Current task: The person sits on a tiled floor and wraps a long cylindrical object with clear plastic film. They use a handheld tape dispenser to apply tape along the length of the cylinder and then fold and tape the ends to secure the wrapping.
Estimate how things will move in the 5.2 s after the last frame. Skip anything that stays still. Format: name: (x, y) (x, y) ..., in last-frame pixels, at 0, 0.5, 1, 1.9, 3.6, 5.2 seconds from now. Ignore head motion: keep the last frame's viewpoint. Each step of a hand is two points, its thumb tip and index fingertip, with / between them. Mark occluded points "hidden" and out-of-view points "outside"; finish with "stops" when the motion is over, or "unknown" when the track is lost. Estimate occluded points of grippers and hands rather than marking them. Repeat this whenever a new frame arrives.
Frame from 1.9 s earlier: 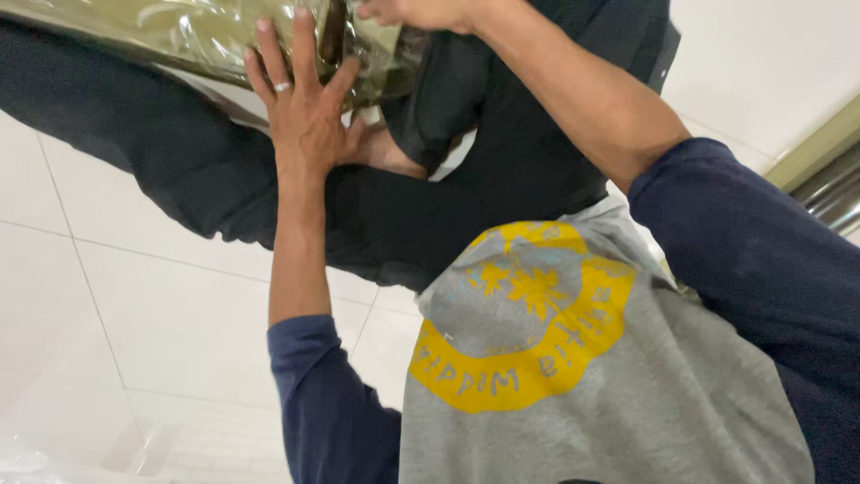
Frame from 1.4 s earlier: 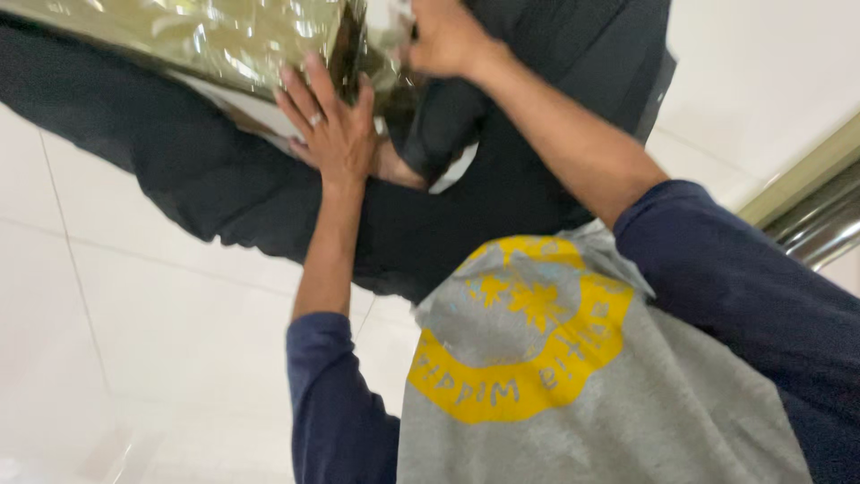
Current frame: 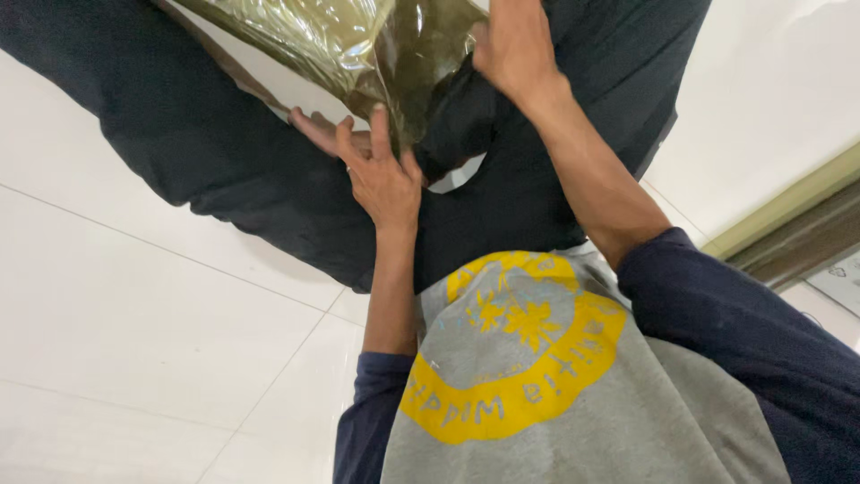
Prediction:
olive cylinder wrapped in clear plastic: (336, 47) (306, 21) outside (380, 68) outside (385, 33)
left hand: (397, 148)/(373, 109) (389, 153)/(358, 128) (388, 121)/(372, 126) (423, 178)/(395, 164) (361, 61)/(323, 23) (321, 31)/(292, 21)

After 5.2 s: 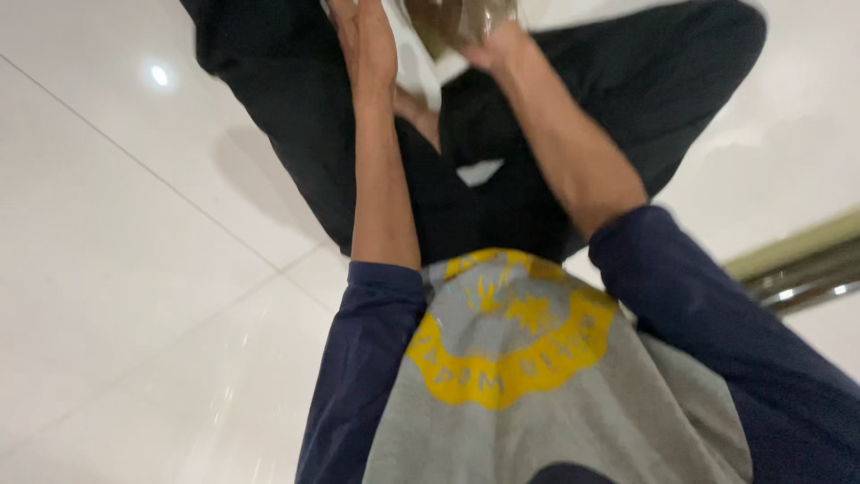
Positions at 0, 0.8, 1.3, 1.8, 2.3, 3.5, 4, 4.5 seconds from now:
olive cylinder wrapped in clear plastic: (454, 19) outside outside outside outside outside (475, 1) outside
right hand: outside (432, 31)/outside (433, 11)/outside (445, 52)/outside (528, 1)/outside (477, 3)/outside unknown

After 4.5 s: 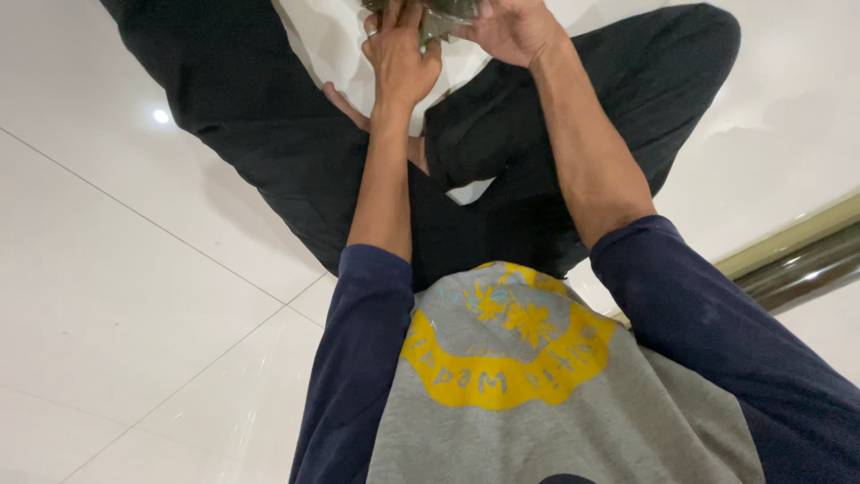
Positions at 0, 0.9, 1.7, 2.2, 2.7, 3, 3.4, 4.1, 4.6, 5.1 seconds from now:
olive cylinder wrapped in clear plastic: (438, 13) (417, 33) (379, 5) outside outside outside outside outside outside outside
left hand: (435, 38)/outside (401, 4)/(399, 15) outside/(403, 6) (423, 10)/outside (395, 24)/outside (394, 49)/(387, 10) (368, 44)/(374, 15) outside outside outside

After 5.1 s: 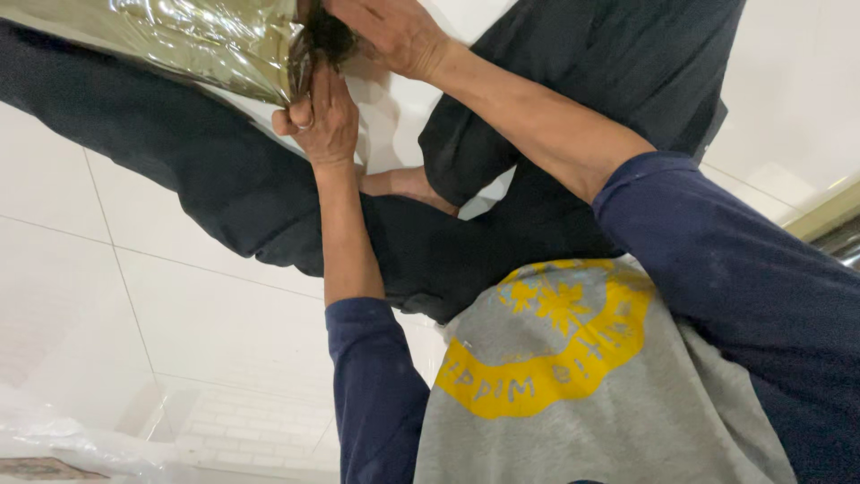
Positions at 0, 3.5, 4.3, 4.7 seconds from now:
olive cylinder wrapped in clear plastic: (188, 38) outside (182, 80) (182, 80)
roll of clear tape: hidden outside (473, 20) (499, 51)
left hand: (326, 64)/(320, 52) outside (463, 40)/outside (477, 52)/(453, 9)

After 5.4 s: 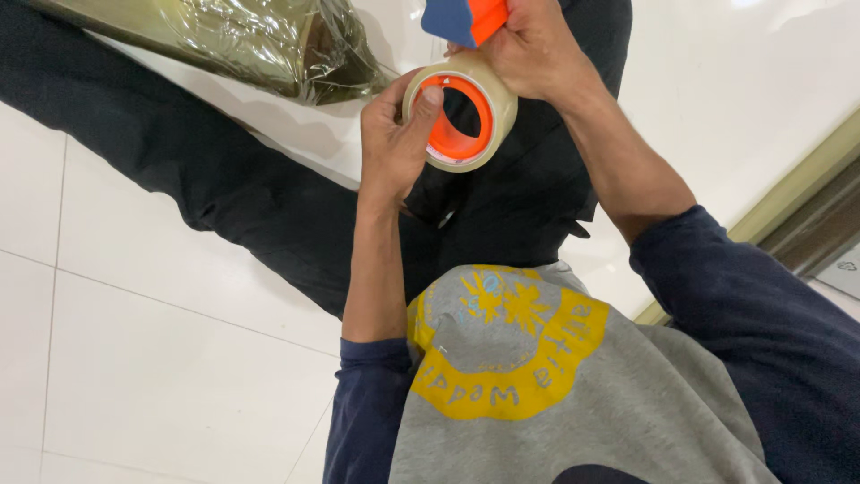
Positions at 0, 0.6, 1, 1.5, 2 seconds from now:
orange and blue tape dispenser: (468, 24) (497, 17) (493, 18) (535, 57) (578, 44)
roll of clear tape: (460, 114) (467, 99) (475, 122) (462, 101) (491, 159)
left hand: (438, 94)/(438, 72) (450, 80)/(445, 39) (450, 90)/(452, 67) (414, 63)/(452, 52) (464, 118)/(511, 60)
right hand: (453, 33)/(458, 30) (470, 10)/(467, 19) (475, 28)/(475, 33) (527, 9)/(522, 6) (548, 3)/outside

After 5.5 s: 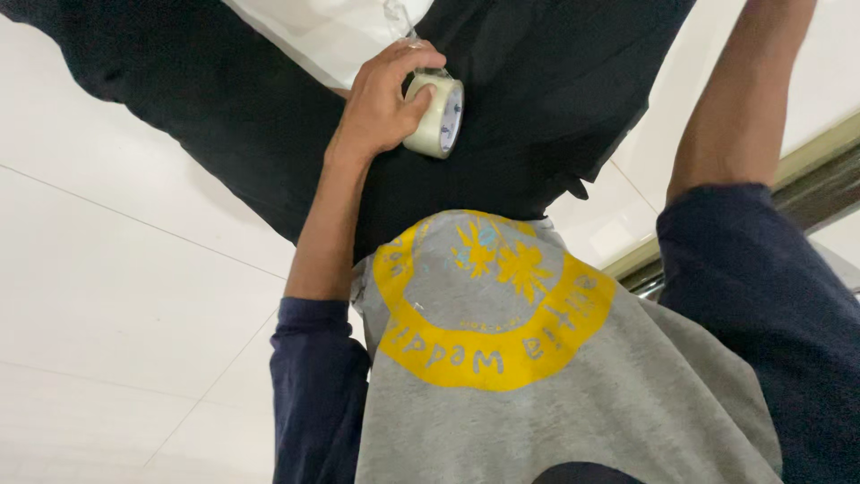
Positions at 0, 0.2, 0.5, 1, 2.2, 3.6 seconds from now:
thin metal cutter blade: hidden (531, 39) (463, 67) (460, 66) (447, 66) (445, 63)
left hand: (433, 94)/(443, 64) (427, 101)/(437, 61) (430, 98)/(441, 56) (439, 95)/(454, 45) (442, 96)/(453, 41) (450, 96)/(454, 37)

